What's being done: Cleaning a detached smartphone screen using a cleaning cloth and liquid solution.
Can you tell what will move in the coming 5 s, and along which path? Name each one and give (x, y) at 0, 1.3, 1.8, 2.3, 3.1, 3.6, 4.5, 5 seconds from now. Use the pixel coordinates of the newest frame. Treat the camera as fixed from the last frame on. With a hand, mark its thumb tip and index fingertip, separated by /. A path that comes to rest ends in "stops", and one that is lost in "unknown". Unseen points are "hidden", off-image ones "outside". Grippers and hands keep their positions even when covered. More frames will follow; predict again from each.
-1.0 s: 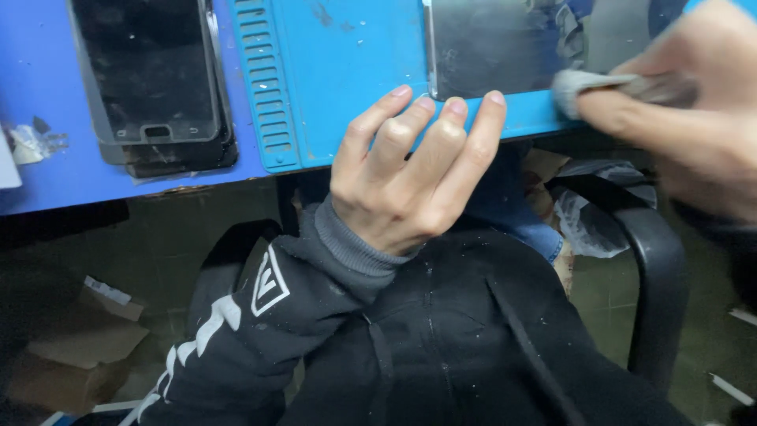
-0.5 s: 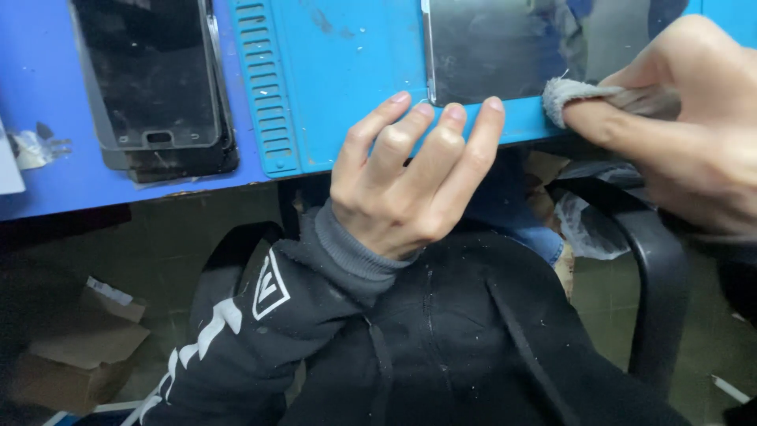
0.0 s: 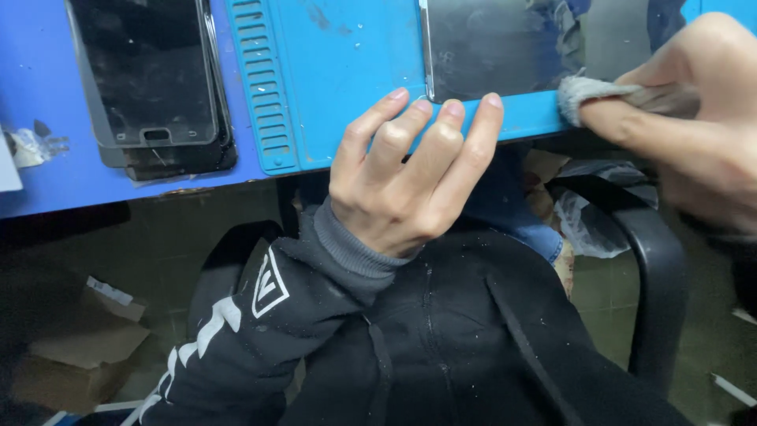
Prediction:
gray cleaning cloth: (594, 91) (572, 101) (562, 100) (650, 66) (599, 57) (579, 20) hidden hidden
left hand: (469, 132)/(497, 99) (461, 132)/(487, 100) (464, 131)/(489, 105) (461, 122)/(483, 102) (452, 131)/(477, 113) (446, 126)/(469, 106) (444, 131)/(463, 112) (448, 139)/(466, 118)
right hand: (615, 121)/(595, 102) (617, 143)/(572, 125) (584, 136)/(564, 107) (585, 128)/(572, 100) (589, 98)/(566, 85) (554, 98)/(515, 81) unknown

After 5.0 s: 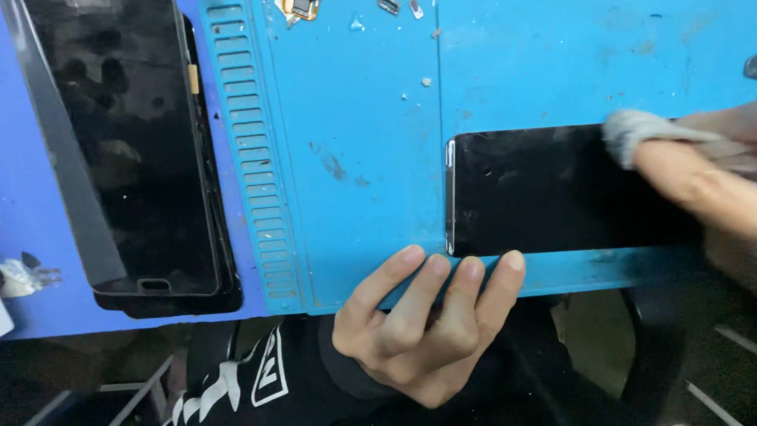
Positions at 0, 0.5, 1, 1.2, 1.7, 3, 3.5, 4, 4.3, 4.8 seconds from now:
gray cleaning cloth: hidden (633, 125) (593, 134) (672, 133) (644, 128) (577, 133) (591, 137) (600, 140) (604, 150) (613, 137)
left hand: (494, 267)/(523, 259) (491, 275)/(522, 262) (486, 281)/(520, 272) (493, 270)/(514, 265) (485, 268)/(509, 262) (479, 270)/(514, 265) (483, 282)/(512, 266) (490, 280)/(522, 269) (502, 280)/(527, 272) (509, 286)/(528, 275)

